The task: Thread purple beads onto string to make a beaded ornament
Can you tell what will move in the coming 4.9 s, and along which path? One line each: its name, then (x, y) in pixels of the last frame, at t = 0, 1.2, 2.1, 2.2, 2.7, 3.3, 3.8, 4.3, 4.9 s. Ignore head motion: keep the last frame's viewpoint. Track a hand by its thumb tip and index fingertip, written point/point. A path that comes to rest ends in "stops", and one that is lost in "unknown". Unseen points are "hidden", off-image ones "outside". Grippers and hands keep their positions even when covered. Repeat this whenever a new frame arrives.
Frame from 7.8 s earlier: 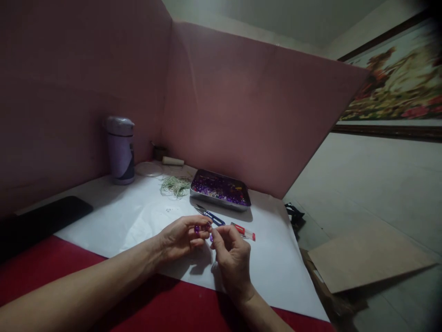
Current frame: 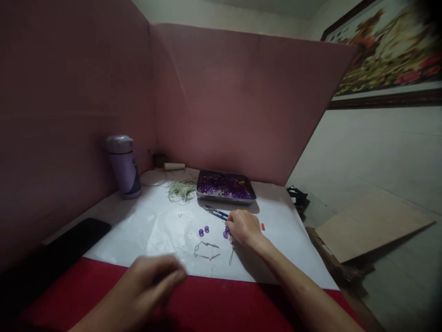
purple beaded string ornament: (227, 233) (228, 234) (225, 233) (225, 233) (225, 231) (226, 230) (226, 230) (223, 235) (215, 242)
purple bead: (207, 229) hidden (214, 226) (214, 224) (214, 225) (216, 228) (217, 228) hidden hidden
left hand: (190, 261)/(184, 277) (210, 220)/(213, 220) (217, 223)/(220, 222) (217, 222)/(219, 222) (217, 223)/(219, 224) (218, 223)/(220, 227) (219, 224)/(221, 227) (223, 226)/(217, 231) (223, 223)/(218, 232)
right hand: (232, 221)/(230, 226) (240, 210)/(239, 215) (226, 230)/(225, 237) (227, 231)/(226, 238) (227, 236)/(228, 244) (227, 236)/(227, 243) (227, 235)/(227, 243) (223, 236)/(221, 235) (219, 236)/(217, 229)

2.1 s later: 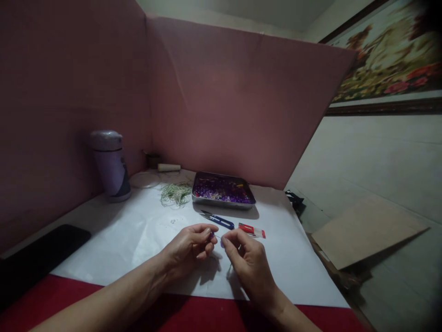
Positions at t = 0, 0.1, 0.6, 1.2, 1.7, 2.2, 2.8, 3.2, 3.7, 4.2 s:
purple beaded string ornament: (223, 243) (224, 243) (224, 241) (224, 240) (225, 240) (221, 245) (212, 255) (224, 248) (222, 251) (222, 253)
left hand: (215, 232)/(218, 230) (214, 231)/(217, 230) (215, 231)/(217, 232) (216, 232)/(218, 236) (217, 232)/(219, 236) (221, 235)/(214, 241) (222, 232)/(215, 242) (211, 232)/(208, 233) (217, 228)/(218, 237) (216, 231)/(219, 232)
right hand: (225, 240)/(224, 248) (226, 241)/(225, 250) (226, 247)/(227, 257) (226, 247)/(226, 256) (226, 246)/(226, 255) (222, 248)/(219, 246) (217, 248)/(215, 239) (237, 229)/(238, 233) (232, 234)/(233, 241) (224, 249)/(224, 257)

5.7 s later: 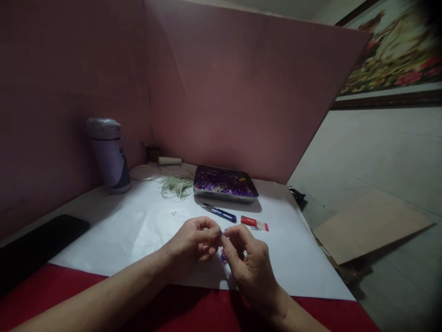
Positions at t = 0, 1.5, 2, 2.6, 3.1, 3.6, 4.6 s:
purple beaded string ornament: (224, 249) (224, 238) (223, 241) (222, 242) (219, 255) (226, 241) (223, 235)
left hand: (225, 229)/(217, 232) (223, 233)/(218, 226) (222, 224)/(219, 236) (215, 221)/(211, 234) (217, 218)/(218, 231) (225, 255)/(232, 248) (221, 225)/(218, 230)
right hand: (225, 241)/(224, 242) (224, 242)/(220, 233) (225, 239)/(221, 234) (223, 241)/(221, 238) (226, 231)/(227, 238) (239, 219)/(239, 225) (242, 214)/(242, 217)

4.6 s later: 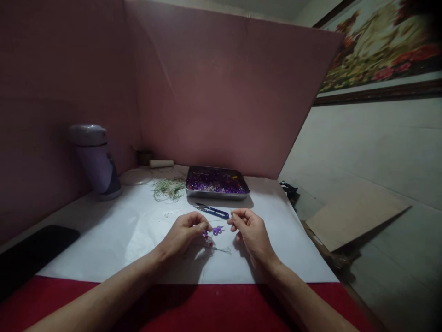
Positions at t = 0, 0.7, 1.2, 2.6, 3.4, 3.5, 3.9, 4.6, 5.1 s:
purple beaded string ornament: (215, 232) (212, 236) (210, 237) (211, 240) (212, 244) (212, 245) (210, 251) (207, 249) (210, 242)
left hand: (212, 223)/(209, 229) (215, 233)/(212, 237) (211, 227)/(207, 230) (213, 229)/(215, 231) (216, 233)/(213, 235) (216, 235)/(213, 235) (217, 233)/(214, 237) (216, 231)/(212, 234) (215, 229)/(214, 227)
right hand: (232, 211)/(232, 214) (221, 226)/(220, 232) (225, 223)/(224, 229) (215, 231)/(215, 239) stops

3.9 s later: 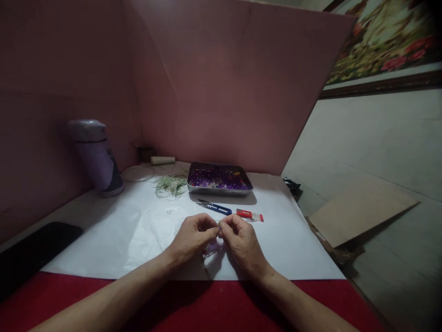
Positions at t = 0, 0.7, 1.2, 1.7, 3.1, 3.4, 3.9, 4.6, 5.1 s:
purple beaded string ornament: (213, 247) (210, 245) (213, 239) (213, 236) (211, 236) (211, 235) (211, 234) (215, 231) (216, 232)
left hand: (220, 230)/(216, 233) (218, 227)/(214, 230) (218, 226)/(217, 223) (213, 226)/(213, 230) (215, 225)/(211, 229) (214, 227)/(211, 230) (214, 227)/(211, 230) (211, 227)/(212, 231) (214, 228)/(215, 235)

